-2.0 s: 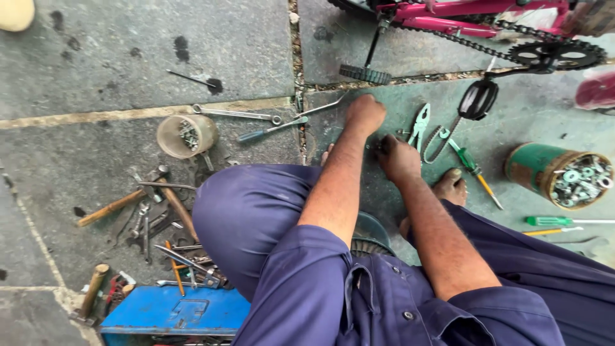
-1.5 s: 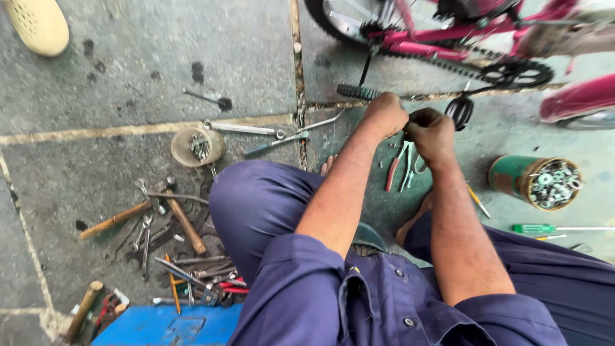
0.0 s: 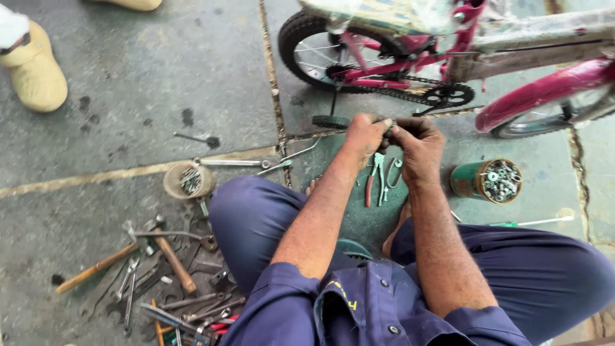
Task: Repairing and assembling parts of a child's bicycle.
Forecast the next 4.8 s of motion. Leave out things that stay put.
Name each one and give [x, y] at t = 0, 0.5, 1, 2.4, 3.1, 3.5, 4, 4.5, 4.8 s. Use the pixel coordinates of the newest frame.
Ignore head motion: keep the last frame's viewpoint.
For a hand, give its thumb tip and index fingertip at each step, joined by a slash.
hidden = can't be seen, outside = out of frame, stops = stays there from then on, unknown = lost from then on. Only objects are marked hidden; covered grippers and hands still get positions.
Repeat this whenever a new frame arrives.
small metal screw: [392, 124] hidden hidden [381, 130] [369, 120] [367, 123] hidden hidden hidden
left hand: [390, 121]/[393, 126] [382, 122]/[379, 130] [379, 121]/[378, 127] [379, 126]/[375, 134] [370, 114]/[367, 121] [366, 117]/[363, 125] [366, 121]/[367, 130] [369, 125]/[368, 132] [376, 124]/[374, 132]
right hand: [396, 126]/[398, 122] [386, 132]/[393, 126] [391, 126]/[392, 126] [388, 133]/[388, 131] [370, 156]/[373, 155] [350, 188]/[352, 186] [379, 131]/[382, 119] [380, 134]/[383, 127] [381, 131]/[386, 126]

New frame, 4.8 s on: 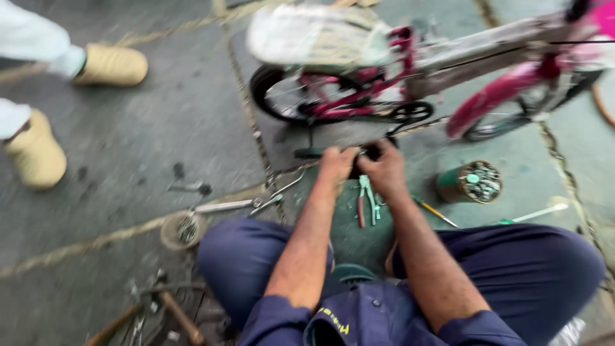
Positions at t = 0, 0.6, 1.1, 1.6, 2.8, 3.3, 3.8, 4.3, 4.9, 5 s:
small metal screw: hidden [357, 150] hidden hidden [413, 120] [412, 120] [401, 128] stops
left hand: [356, 149]/[357, 157] [354, 146]/[357, 151] [356, 142]/[356, 148] [315, 144]/[316, 149] [328, 144]/[328, 149] [331, 149]/[328, 153] [405, 125]/[400, 119] [403, 126]/[403, 126] stops
right hand: [359, 156]/[363, 150] [360, 157]/[363, 147] [412, 135]/[415, 134] [411, 123]/[413, 120] [412, 122]/[424, 113] [412, 124]/[424, 113] [405, 126]/[418, 117] [406, 125]/[418, 118] [402, 125]/[404, 122] [402, 125]/[404, 122]

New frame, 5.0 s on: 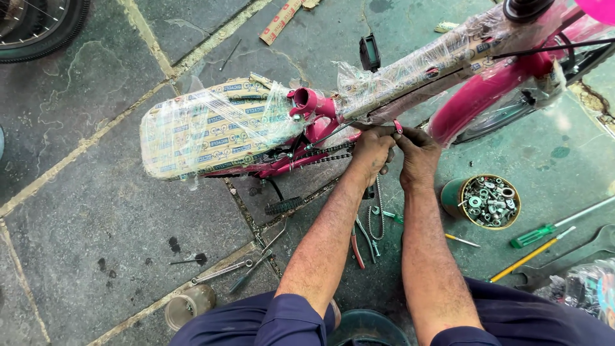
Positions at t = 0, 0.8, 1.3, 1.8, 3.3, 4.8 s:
small metal screw: [395, 136] [394, 138] [391, 139] [392, 138] [397, 132] [423, 119]
left hand: [395, 141]/[400, 133] [389, 143]/[394, 130] [386, 147]/[391, 133] [388, 148]/[392, 132] [292, 235]/[296, 227] [304, 234]/[306, 223]
right hand: [396, 135]/[400, 128] [397, 138]/[399, 131] [394, 139]/[399, 131] [397, 137]/[398, 130] [400, 136]/[402, 127] [427, 121]/[431, 114]

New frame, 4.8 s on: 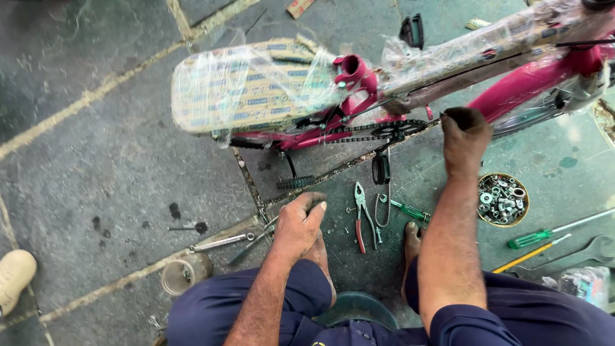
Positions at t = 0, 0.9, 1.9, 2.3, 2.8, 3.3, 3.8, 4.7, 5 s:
small metal screw: [442, 114] [449, 109] [454, 103] [447, 107] [388, 136] [318, 172] hidden hidden hidden
left hand: [322, 205]/[322, 196] [321, 200]/[329, 192] [320, 200]/[324, 189] [320, 200]/[324, 189] [319, 200]/[324, 189] [314, 179]/[321, 174] [292, 175]/[305, 181] [118, 238]/[135, 236] [152, 227]/[163, 223]
right hand: [445, 117]/[450, 111] [454, 105]/[456, 101] [455, 99]/[461, 96] [453, 100]/[454, 96] [463, 99]/[470, 92] [320, 169]/[324, 160] [297, 191]/[299, 183] [341, 172]/[340, 168] [312, 169]/[307, 161]

